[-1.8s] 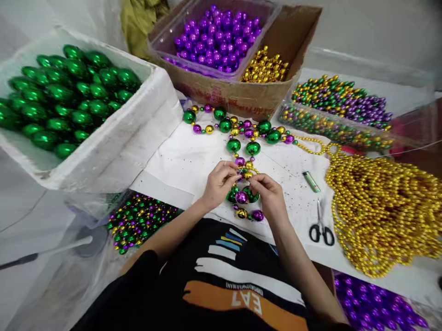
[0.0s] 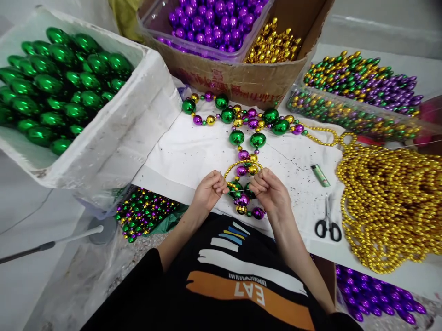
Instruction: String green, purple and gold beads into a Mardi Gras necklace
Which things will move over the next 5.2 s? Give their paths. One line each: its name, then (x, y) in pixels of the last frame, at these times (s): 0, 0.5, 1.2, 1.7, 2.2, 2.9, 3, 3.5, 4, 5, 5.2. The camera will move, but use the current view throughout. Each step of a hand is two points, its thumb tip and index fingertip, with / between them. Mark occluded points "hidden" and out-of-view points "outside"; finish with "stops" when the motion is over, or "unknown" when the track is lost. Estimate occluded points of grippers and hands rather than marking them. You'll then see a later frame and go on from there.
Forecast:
green, purple and gold bead necklace: (243, 189) (245, 190) (258, 189) (253, 195) (251, 192) (248, 194) (250, 194) (249, 191) (248, 191) (259, 194) (265, 193)
left hand: (224, 172)/(214, 183) (227, 174)/(218, 183) (252, 175)/(248, 173) (258, 175)/(250, 178) (256, 173)/(250, 171) (245, 175)/(249, 179) (245, 172)/(250, 174) (241, 170)/(242, 172) (224, 176)/(220, 184) (253, 183)/(246, 187) (270, 175)/(264, 179)
right hand: (264, 168)/(268, 181) (266, 173)/(270, 186) (263, 158)/(263, 167) (252, 174)/(247, 168) (252, 185)/(254, 196) (242, 181)/(246, 185) (248, 176)/(248, 181) (258, 175)/(260, 176) (262, 173)/(266, 181) (269, 178)/(267, 185) (277, 166)/(273, 171)

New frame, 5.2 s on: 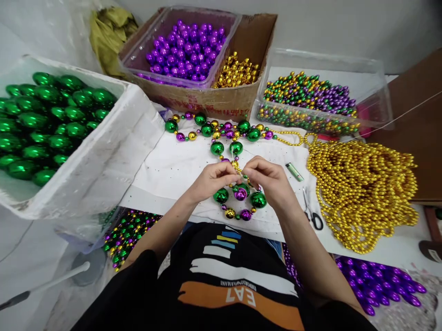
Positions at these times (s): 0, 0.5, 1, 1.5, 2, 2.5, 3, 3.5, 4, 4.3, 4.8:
green, purple and gold bead necklace: (240, 192) (240, 190) (249, 193) (257, 193) (252, 191) stops
black-handled scissors: (311, 212) (311, 212) (311, 212) (311, 212) (307, 206) (319, 227) (280, 225) (277, 219) (275, 217) (310, 210) (309, 213)
left hand: (241, 176)/(238, 180) (245, 184)/(246, 181) (269, 193)/(262, 195) (275, 185)/(265, 185) (260, 179)/(250, 177) (260, 182)/(251, 183) (259, 187)/(251, 189) (260, 188)/(252, 190) (259, 187)/(251, 189) (259, 181)/(252, 183) (261, 188)/(254, 189)
right hand: (245, 167)/(244, 172) (244, 175)/(242, 179) (281, 189)/(277, 192) (321, 220)/(319, 208) (311, 215)/(310, 212) (314, 228)/(311, 210) (275, 231)/(264, 215) (269, 225)/(259, 212) (269, 225)/(260, 213) (310, 216)/(308, 206) (305, 211)/(300, 203)

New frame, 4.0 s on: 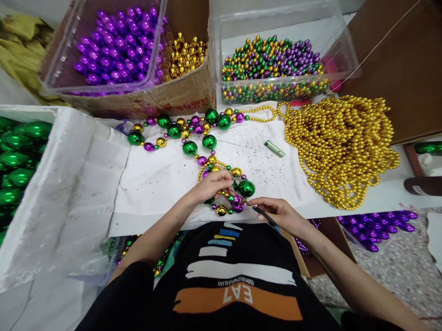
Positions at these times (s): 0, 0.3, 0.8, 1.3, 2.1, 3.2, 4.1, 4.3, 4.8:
green, purple and gold bead necklace: (227, 190) (227, 188) (228, 190) (227, 190) (217, 187) (210, 195) (217, 192) stops
black-handled scissors: (257, 209) (295, 187) (294, 190) stops
green lighter: (275, 149) (275, 149) (275, 149) (275, 149) (275, 149) (224, 185) (231, 189) (232, 189) (229, 191)
left hand: (237, 181)/(230, 185) (235, 175)/(229, 179) (238, 183)/(232, 185) (228, 177)/(228, 179) (216, 183)/(218, 179) (200, 190)/(204, 189) (213, 183)/(214, 183) (215, 185)/(216, 184) (214, 187)/(216, 186)
right hand: (254, 218)/(246, 206) (297, 192)/(293, 182) (291, 188)/(285, 181) (289, 192)/(288, 187) (230, 188)/(218, 175) (219, 187)/(220, 186) (230, 185)/(229, 186) (234, 182)/(229, 191) (227, 181)/(230, 190)

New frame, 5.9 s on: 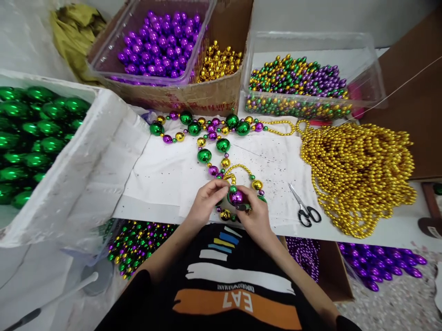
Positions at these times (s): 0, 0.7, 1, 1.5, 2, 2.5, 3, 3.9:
green, purple and gold bead necklace: (236, 195) (245, 191) (248, 194) stops
green lighter: (242, 207) (272, 172) (269, 200) (265, 199) (261, 199) (266, 201) (264, 202) (275, 201)
left hand: (227, 186)/(227, 186) (247, 182)/(243, 187) (252, 187)/(248, 189) (253, 189)/(250, 191) (254, 191)/(250, 193) (251, 189)/(249, 192) (257, 192)/(254, 194) (250, 189)/(248, 190)
right hand: (240, 205)/(233, 186) (265, 177)/(262, 166) (271, 188)/(256, 200) (264, 190)/(263, 196) (261, 188)/(261, 195) (271, 191)/(262, 203) (265, 191)/(263, 199) (281, 190)/(268, 194)

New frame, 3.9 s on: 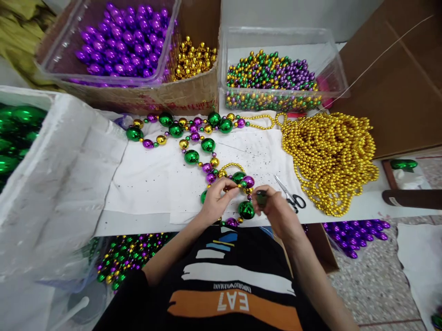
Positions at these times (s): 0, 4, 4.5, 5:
green lighter: (262, 197) (268, 172) stops
left hand: (238, 187)/(236, 189) (144, 246)/(148, 245) (170, 245)/(174, 244) unknown

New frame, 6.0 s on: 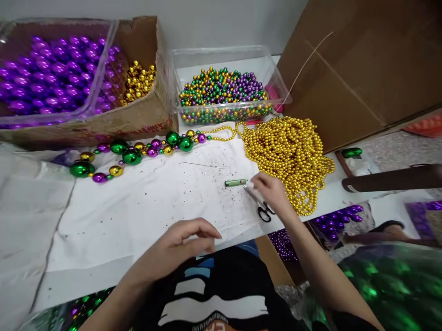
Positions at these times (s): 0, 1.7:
left hand: (217, 239)/(225, 240) (191, 207)/(194, 215)
right hand: (247, 181)/(247, 186) (244, 192)/(237, 177)

